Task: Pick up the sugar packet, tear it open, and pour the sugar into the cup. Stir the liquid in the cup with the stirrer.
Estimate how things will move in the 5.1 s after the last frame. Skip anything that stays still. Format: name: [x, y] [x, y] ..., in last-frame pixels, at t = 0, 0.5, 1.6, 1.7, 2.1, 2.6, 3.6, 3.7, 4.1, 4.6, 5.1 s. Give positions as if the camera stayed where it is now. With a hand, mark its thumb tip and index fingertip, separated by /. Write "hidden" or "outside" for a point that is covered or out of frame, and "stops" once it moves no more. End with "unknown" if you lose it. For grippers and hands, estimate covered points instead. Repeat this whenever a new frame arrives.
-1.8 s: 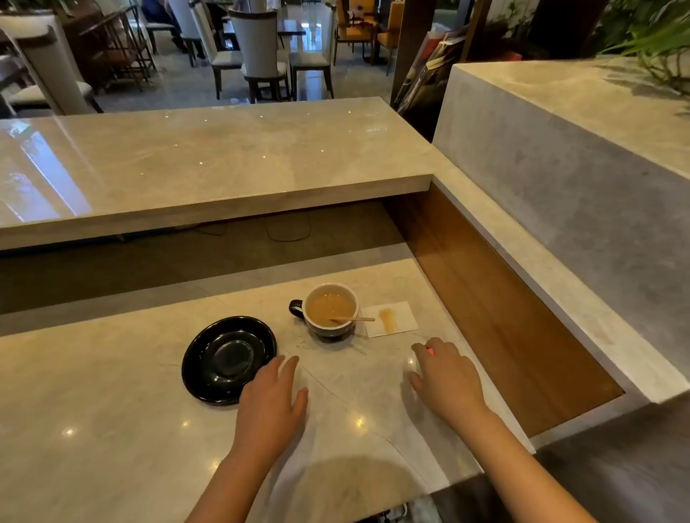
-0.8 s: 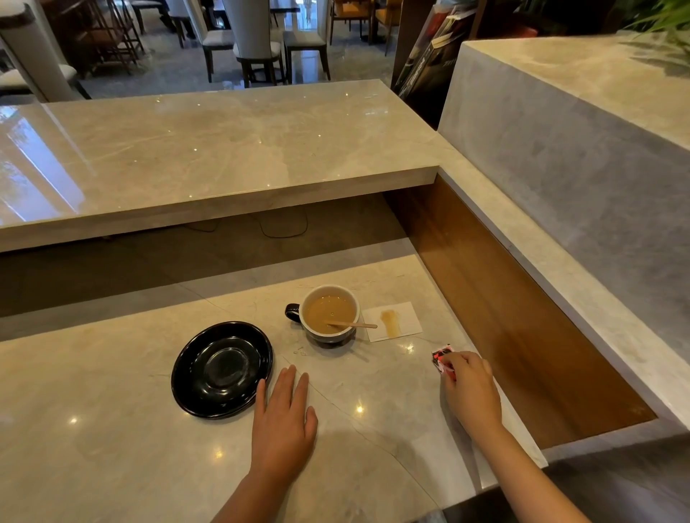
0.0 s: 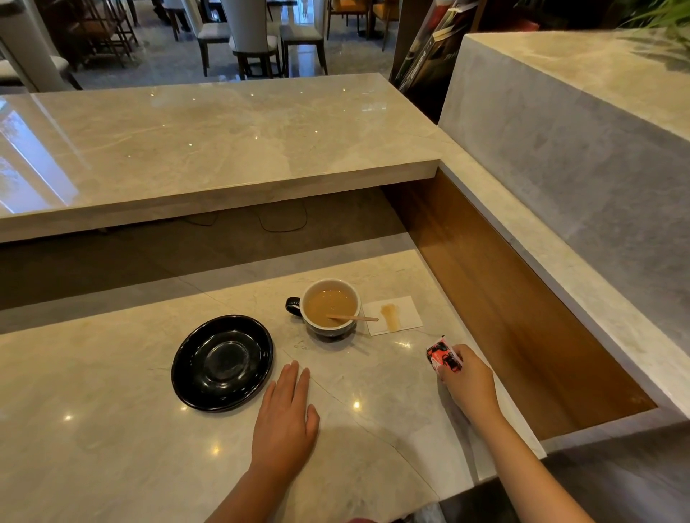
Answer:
red and black sugar packet: [443, 357] [424, 303] [337, 268] [337, 268] [361, 271] [357, 259] [446, 356] [448, 355] [431, 346] stops
right hand: [442, 365]/[444, 352] [423, 313]/[422, 296] [344, 278]/[335, 259] [344, 276]/[336, 258] [371, 272]/[372, 265] [365, 264]/[365, 260] [453, 355]/[453, 353] [454, 354]/[454, 353] [449, 356]/[455, 349] [391, 341]/[395, 320] [357, 307]/[357, 308]

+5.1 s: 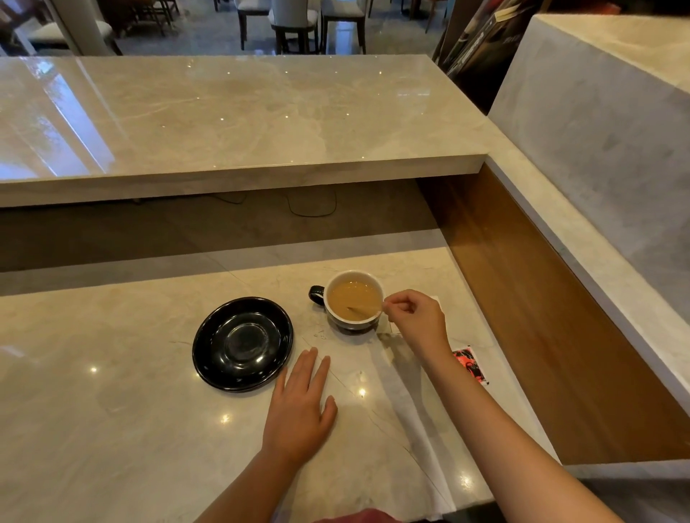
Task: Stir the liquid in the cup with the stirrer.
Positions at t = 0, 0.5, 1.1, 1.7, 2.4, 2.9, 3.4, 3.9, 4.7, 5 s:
wooden stirrer: [367, 312] [356, 292] [376, 310] [375, 291] [359, 301] [376, 293] [361, 295] [377, 295] [370, 287] [372, 301]
right hand: [383, 303]/[384, 304] [373, 286]/[369, 285] [386, 307]/[379, 303] [385, 293]/[380, 289] [377, 298]/[369, 294] [384, 293]/[381, 292] [381, 290]/[373, 290] [383, 295]/[380, 293] [381, 300]/[378, 295] [384, 305]/[379, 302]

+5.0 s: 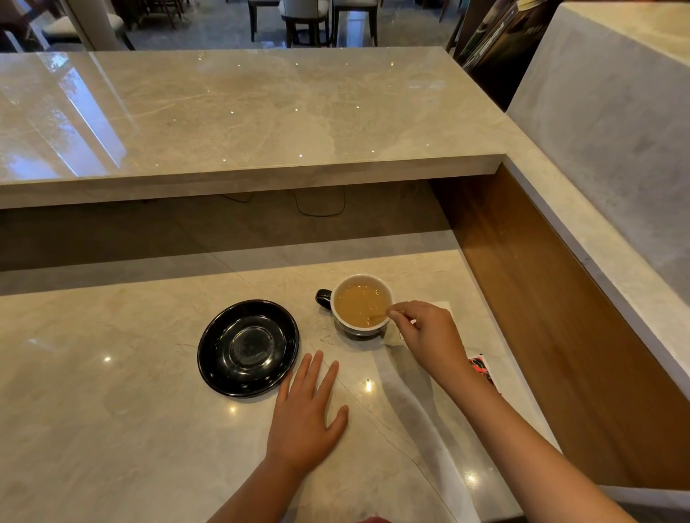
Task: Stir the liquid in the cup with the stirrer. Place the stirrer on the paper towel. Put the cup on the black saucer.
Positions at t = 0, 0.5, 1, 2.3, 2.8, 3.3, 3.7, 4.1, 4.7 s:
wooden stirrer: [381, 315] [411, 318] [458, 317] [441, 372] stops
black cup with white interior: [360, 305] [360, 305] [360, 305] [360, 305] [360, 305] [355, 306] [356, 306] [327, 303] [243, 327]
right hand: [393, 313]/[387, 309] [434, 301]/[422, 306] [482, 303]/[464, 302] [441, 399]/[440, 373] [372, 335]/[382, 289] [349, 340]/[347, 272] [346, 340]/[345, 280] [315, 336]/[315, 272] [242, 360]/[228, 294]

